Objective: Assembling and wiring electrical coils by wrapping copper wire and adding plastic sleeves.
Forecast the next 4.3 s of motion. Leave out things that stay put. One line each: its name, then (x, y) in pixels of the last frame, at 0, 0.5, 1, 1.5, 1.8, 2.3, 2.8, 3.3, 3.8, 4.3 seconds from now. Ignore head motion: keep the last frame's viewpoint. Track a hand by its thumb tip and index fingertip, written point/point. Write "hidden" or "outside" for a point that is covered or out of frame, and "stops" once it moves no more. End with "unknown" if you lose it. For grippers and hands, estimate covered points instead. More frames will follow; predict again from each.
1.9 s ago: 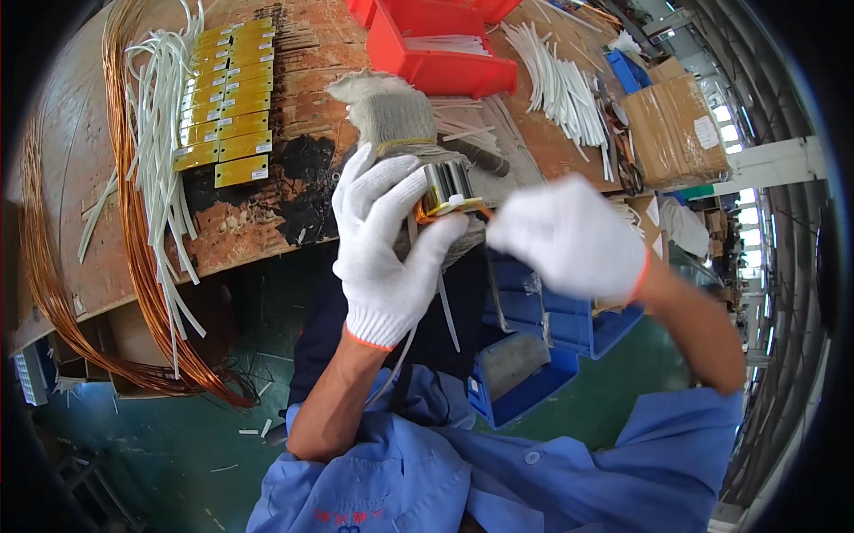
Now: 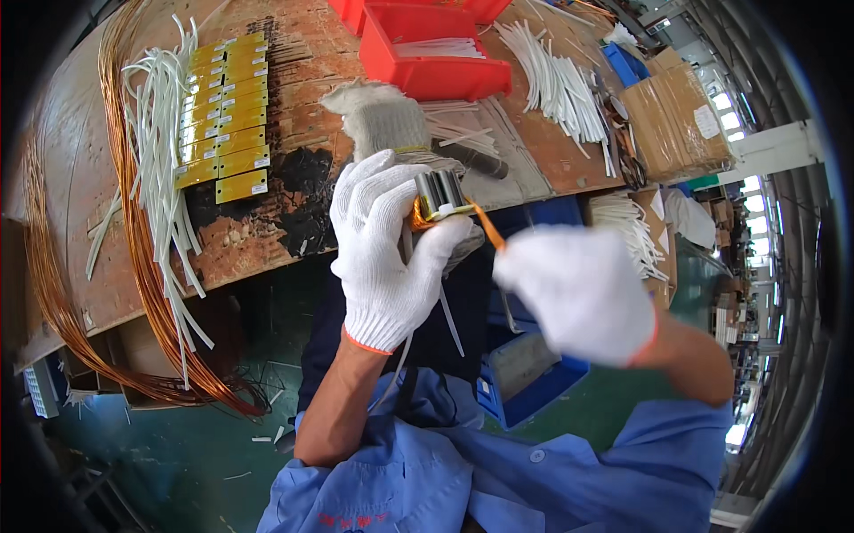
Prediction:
copper winding wire: (490, 231) (409, 196) (450, 248) (475, 213) (463, 227) (438, 254) (474, 254) (420, 215) (407, 211) hidden
left hand: (468, 234)/(418, 186) (453, 227)/(421, 196) (458, 234)/(417, 181) (460, 232)/(409, 192) (469, 248)/(425, 209) (465, 234)/(407, 195) (470, 243)/(411, 200) (451, 231)/(384, 192) (443, 225)/(387, 196) (430, 249)/(387, 217)
right hand: (498, 261)/(499, 254) (418, 156)/(428, 167) (465, 329)/(467, 299) (481, 240)/(486, 245) (408, 256)/(405, 230) (446, 352)/(441, 325) (492, 320)/(491, 308) (462, 201)/(463, 208) (397, 173)/(392, 166) (391, 293)/(387, 255)

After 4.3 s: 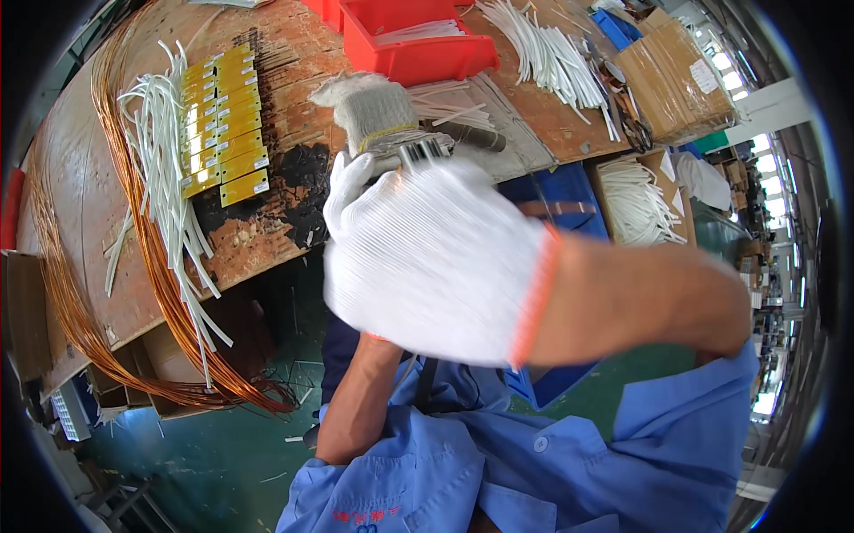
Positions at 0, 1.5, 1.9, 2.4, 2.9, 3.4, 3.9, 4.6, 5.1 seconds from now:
copper winding wire: hidden (448, 197) (448, 189) (449, 195) (468, 212) (487, 230) (485, 227) (437, 196) (435, 198)
left hand: (451, 227)/(406, 196) (464, 208)/(418, 163) (450, 212)/(389, 168) (464, 211)/(416, 158) (455, 206)/(403, 170) (460, 214)/(425, 164) (448, 197)/(415, 151) (464, 208)/(418, 159) (482, 212)/(429, 165)
right hand: (411, 270)/(405, 232) (492, 186)/(501, 186) (413, 268)/(397, 243) (493, 187)/(503, 193) (390, 200)/(395, 177) (522, 323)/(531, 316) (512, 315)/(520, 313) (462, 152)/(471, 163) (401, 181)/(409, 160)

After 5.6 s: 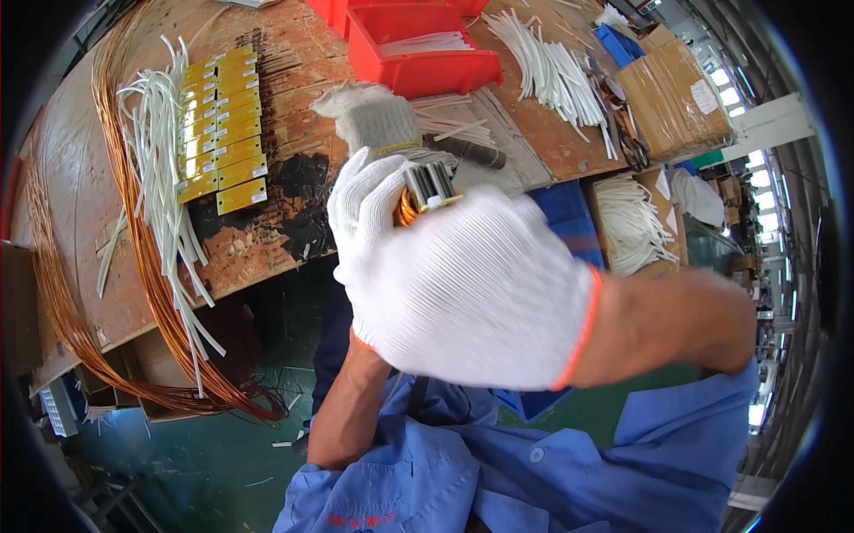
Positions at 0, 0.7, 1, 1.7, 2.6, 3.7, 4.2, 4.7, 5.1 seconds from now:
copper winding wire: (407, 209) (483, 221) (459, 236) (432, 277) (603, 340) (642, 395) (640, 394) (633, 388) (630, 384)
left hand: (463, 248)/(419, 192) (461, 227)/(416, 168) (508, 389)/(545, 359) (521, 395)/(518, 395) (615, 396)/(611, 389) (616, 435)/(606, 432) stops
right hand: (434, 288)/(437, 253) (502, 286)/(505, 277) (523, 396)/(501, 416) (540, 111)/(531, 105) (604, 415)/(623, 397) (593, 448)/(605, 435) (596, 445)/(607, 434) (602, 441)/(604, 431) (607, 437)/(602, 427)

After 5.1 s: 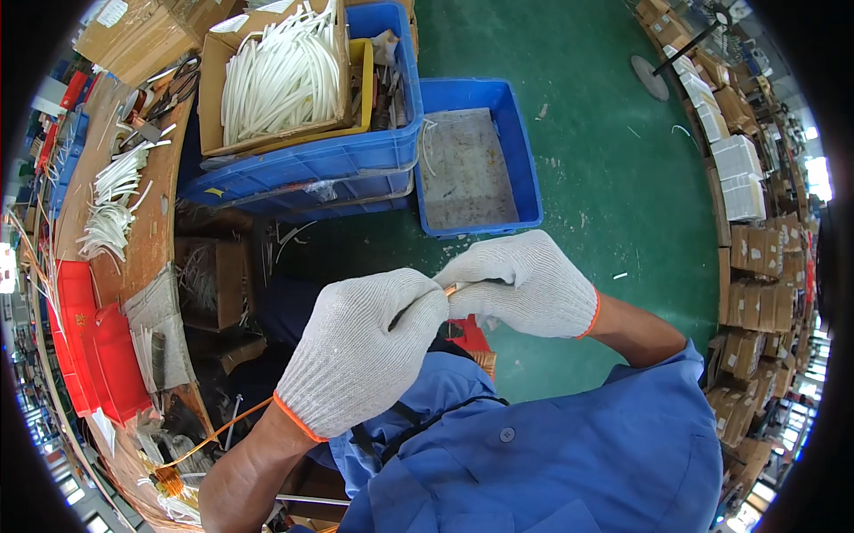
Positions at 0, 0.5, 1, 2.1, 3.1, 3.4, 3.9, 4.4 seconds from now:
copper winding wire: (229, 424) (238, 414) (222, 429) (276, 403) (182, 465) (206, 433) (204, 443) (203, 432)
white plastic sleeve: hidden (523, 201) (498, 209) hidden (253, 414) (322, 409) (212, 483) (214, 486)
left hand: (437, 304)/(432, 300) (443, 309)/(435, 285) (440, 342)/(418, 286) (217, 455)/(215, 443) (177, 481)/(167, 451) (267, 490)/(252, 471) (193, 481)/(191, 460) (174, 478)/(168, 463)
right hand: (448, 313)/(440, 294) (457, 319)/(419, 251) (463, 320)/(446, 308) (419, 326)/(414, 322) (311, 386)/(289, 351) (451, 377)/(448, 395) (490, 441)/(489, 444) (501, 448)/(495, 449)

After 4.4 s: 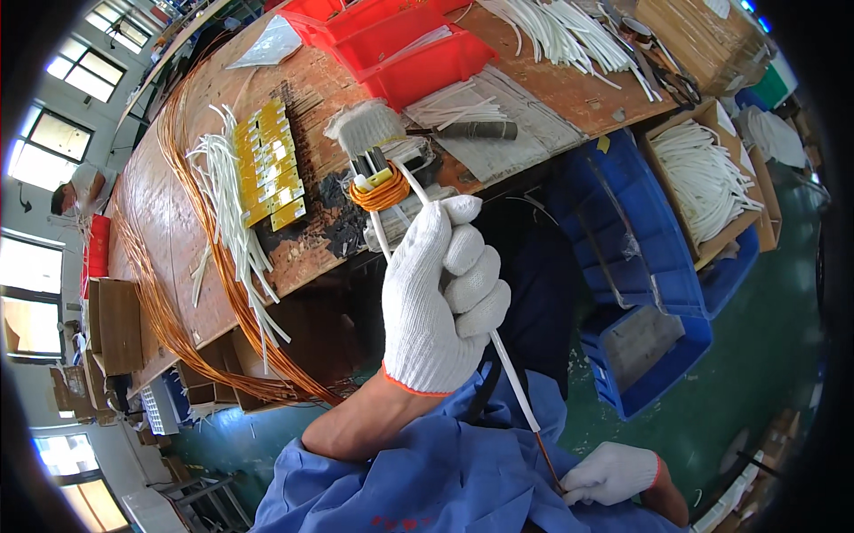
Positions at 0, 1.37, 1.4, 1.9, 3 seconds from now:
copper winding wire: (382, 195) (397, 196) stops
white plastic sleeve: (475, 290) (395, 207) (397, 206) (383, 211) (389, 208)
white plastic sleeve: (383, 243) (481, 196) (487, 194) (487, 190) (491, 185)
translucent zip tie: hidden (432, 268) (433, 263) (394, 205) (388, 216)
left hand: (425, 205)/(467, 201) (385, 224)/(367, 147) (386, 225)/(368, 146) (396, 226)/(368, 145) (397, 223)/(371, 143)
right hand: (566, 504)/(559, 500) (437, 262)/(417, 246) (427, 266)/(412, 252) (393, 229)/(401, 248) (406, 215)/(405, 234)

